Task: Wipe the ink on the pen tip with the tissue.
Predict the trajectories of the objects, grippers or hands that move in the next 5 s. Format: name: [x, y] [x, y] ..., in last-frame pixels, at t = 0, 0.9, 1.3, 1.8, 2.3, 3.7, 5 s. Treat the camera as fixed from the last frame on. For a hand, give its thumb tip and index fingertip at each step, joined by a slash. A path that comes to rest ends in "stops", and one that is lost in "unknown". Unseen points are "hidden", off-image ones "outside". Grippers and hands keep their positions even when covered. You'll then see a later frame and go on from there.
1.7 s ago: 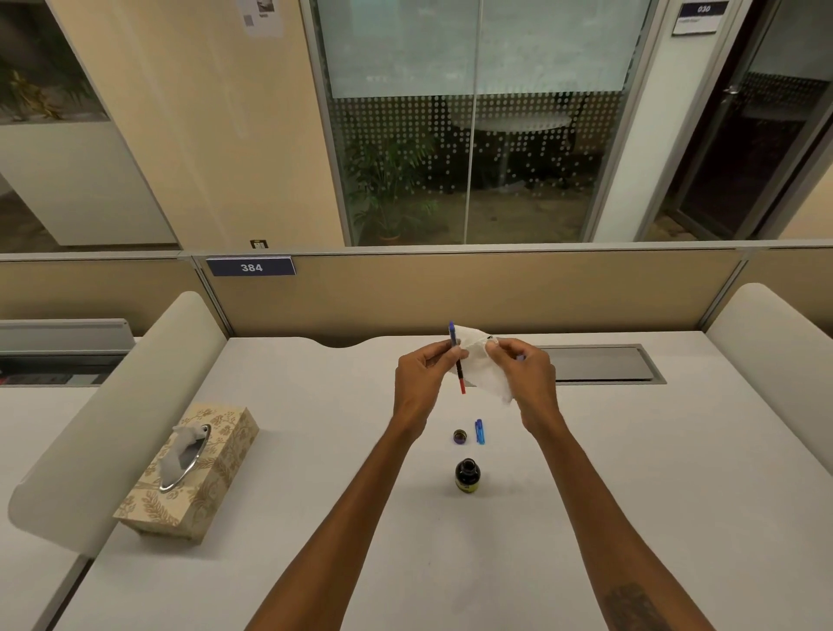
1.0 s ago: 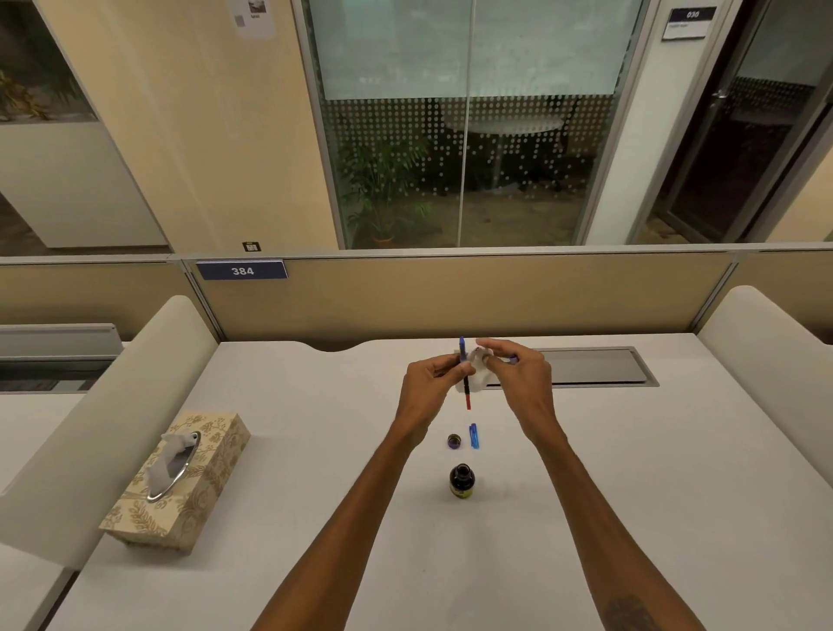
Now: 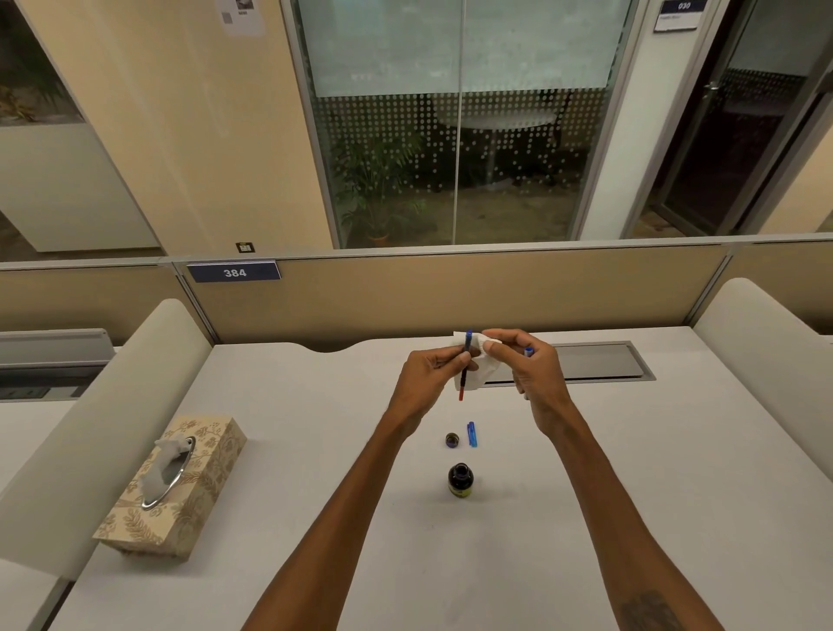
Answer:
white tissue: [479, 362] [491, 365] [492, 363] [487, 356] [489, 360] [470, 351] [459, 374]
fountain pen with blue tip: [465, 366] [476, 364] [481, 365] [480, 371] [484, 373] [476, 375] [476, 341]
silver-blue pen barrel: [528, 353] [526, 350] [531, 354] [538, 365] [534, 356] [518, 358] [517, 381]
left hand: [466, 357]/[472, 350] [480, 357]/[486, 361] [487, 356]/[490, 348] [487, 364]/[493, 369] [492, 365]/[491, 354] [487, 360]/[476, 368] [466, 334]/[474, 323]
right hand: [493, 344]/[490, 337] [487, 348]/[479, 342] [492, 350]/[482, 341] [499, 351]/[490, 345] [494, 350]/[487, 346] [476, 350]/[480, 343] [485, 358]/[478, 358]

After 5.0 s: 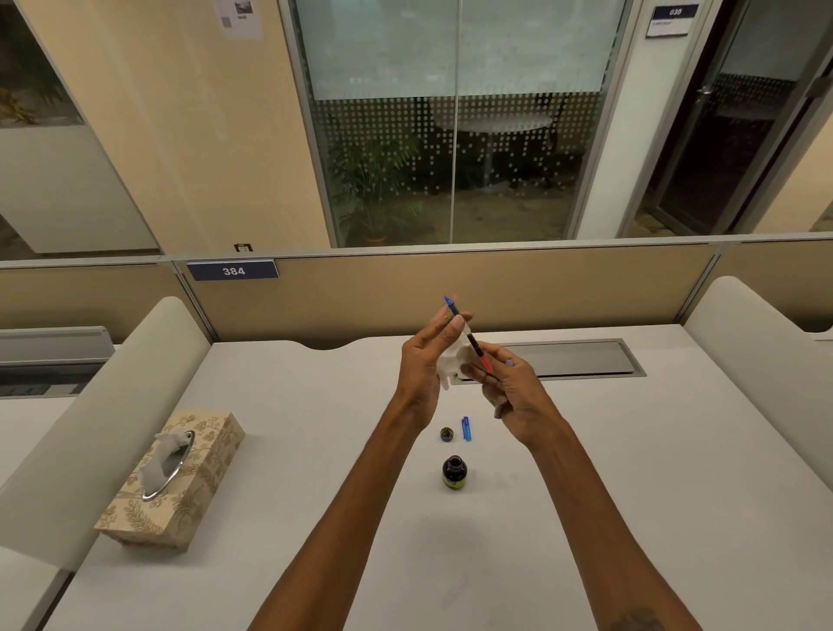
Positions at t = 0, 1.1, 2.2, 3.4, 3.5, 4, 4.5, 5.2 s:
white tissue: [450, 364] [427, 367] [429, 374] [441, 377] stops
fountain pen with blue tip: [467, 333] [434, 324] [435, 331] [443, 331] [443, 331] [438, 327] [438, 328] [446, 332]
silver-blue pen barrel: [506, 371] [479, 394] [481, 359] [478, 347] [474, 345] [469, 340] [466, 342] [473, 344]
left hand: [457, 325]/[465, 316] [423, 322]/[431, 313] [422, 328]/[430, 320] [434, 335]/[446, 323] [433, 335]/[443, 323] [430, 330]/[442, 320] [428, 331]/[438, 319] [436, 333]/[448, 324]
right hand: [475, 349]/[468, 349] [470, 367]/[456, 359] [482, 358]/[474, 349] [499, 339]/[494, 336] [499, 337]/[491, 341] [491, 336]/[478, 357] [484, 346]/[474, 350] [493, 342]/[481, 368]

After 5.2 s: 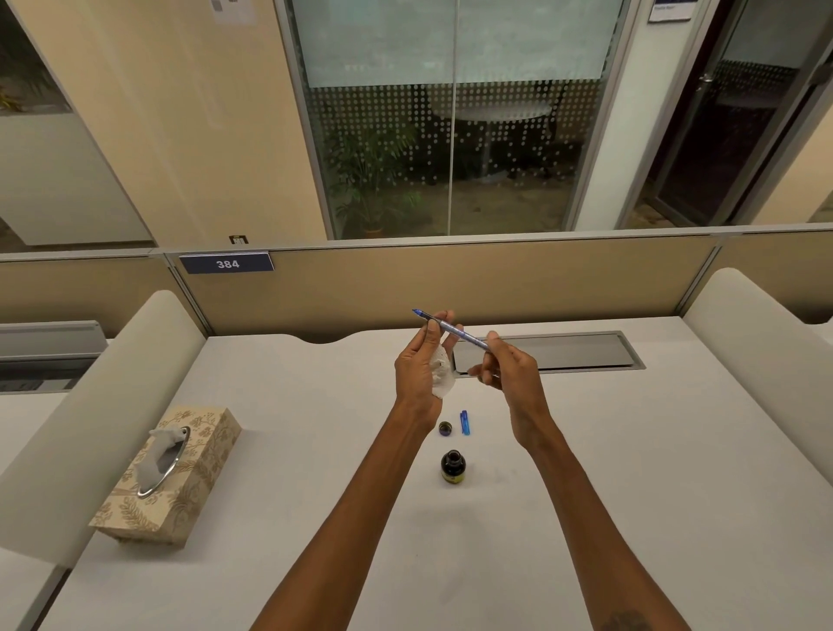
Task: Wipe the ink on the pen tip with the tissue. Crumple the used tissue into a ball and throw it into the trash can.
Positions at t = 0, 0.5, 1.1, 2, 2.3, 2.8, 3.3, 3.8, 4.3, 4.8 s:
white tissue: [441, 372] [433, 367] [437, 369] [441, 378] [448, 390] [429, 409] [423, 431] [425, 431] [423, 422] [418, 390]
fountain pen with blue tip: [445, 327] [441, 326] [443, 328] [449, 340] [458, 351] [484, 383] [479, 460] [476, 467] [480, 475] [480, 475]
silver-blue pen barrel: [472, 340] [469, 342] [470, 341] [463, 357] [468, 371] [487, 406] [485, 476] [481, 481] [485, 497] [485, 497]
left hand: [434, 328]/[447, 318] [426, 322]/[438, 316] [431, 325]/[443, 318] [440, 338]/[454, 334] [453, 348]/[466, 347] [424, 381]/[435, 380] [421, 404]/[424, 398] [426, 406]/[428, 399] [413, 394]/[417, 382] [402, 362]/[409, 341]
right hand: [493, 337]/[481, 364] [492, 337]/[479, 360] [491, 342]/[478, 351] [472, 356]/[463, 350] [471, 375]/[466, 369] [487, 408]/[488, 406] [488, 482]/[482, 482] [483, 489]/[482, 488] [494, 438]/[494, 432] [413, 406]/[412, 373]

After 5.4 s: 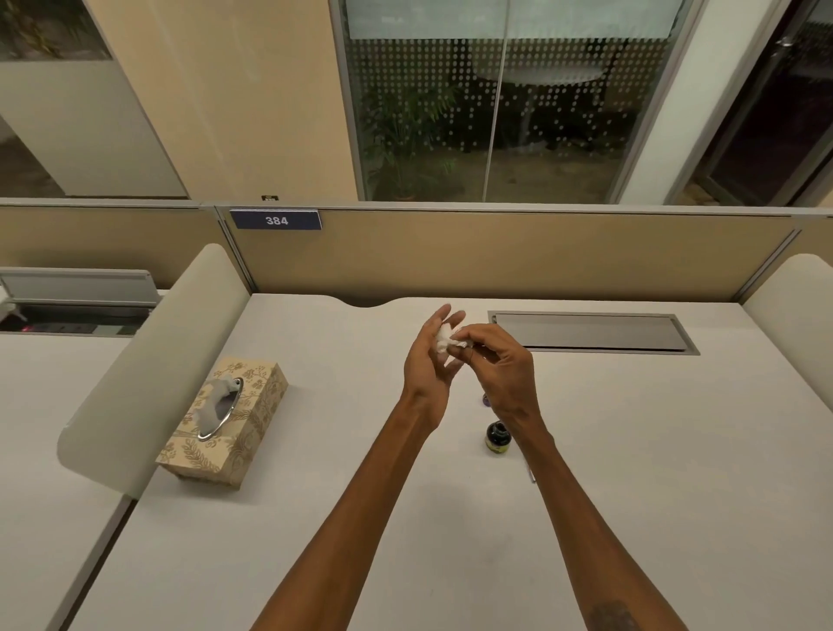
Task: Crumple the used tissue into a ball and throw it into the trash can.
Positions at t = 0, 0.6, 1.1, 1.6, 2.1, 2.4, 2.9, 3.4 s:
white tissue: [448, 340] [402, 334] [393, 374] [363, 456] [232, 556] outside outside outside
left hand: [434, 324]/[449, 312] [389, 341]/[392, 330] [384, 378]/[384, 361] [355, 457]/[351, 441] [220, 574]/[225, 559] outside outside outside
right hand: [456, 348]/[456, 338] [409, 350]/[412, 325] [400, 370]/[392, 362] [367, 453]/[359, 438] [237, 570]/[221, 538] [148, 629]/outside outside outside

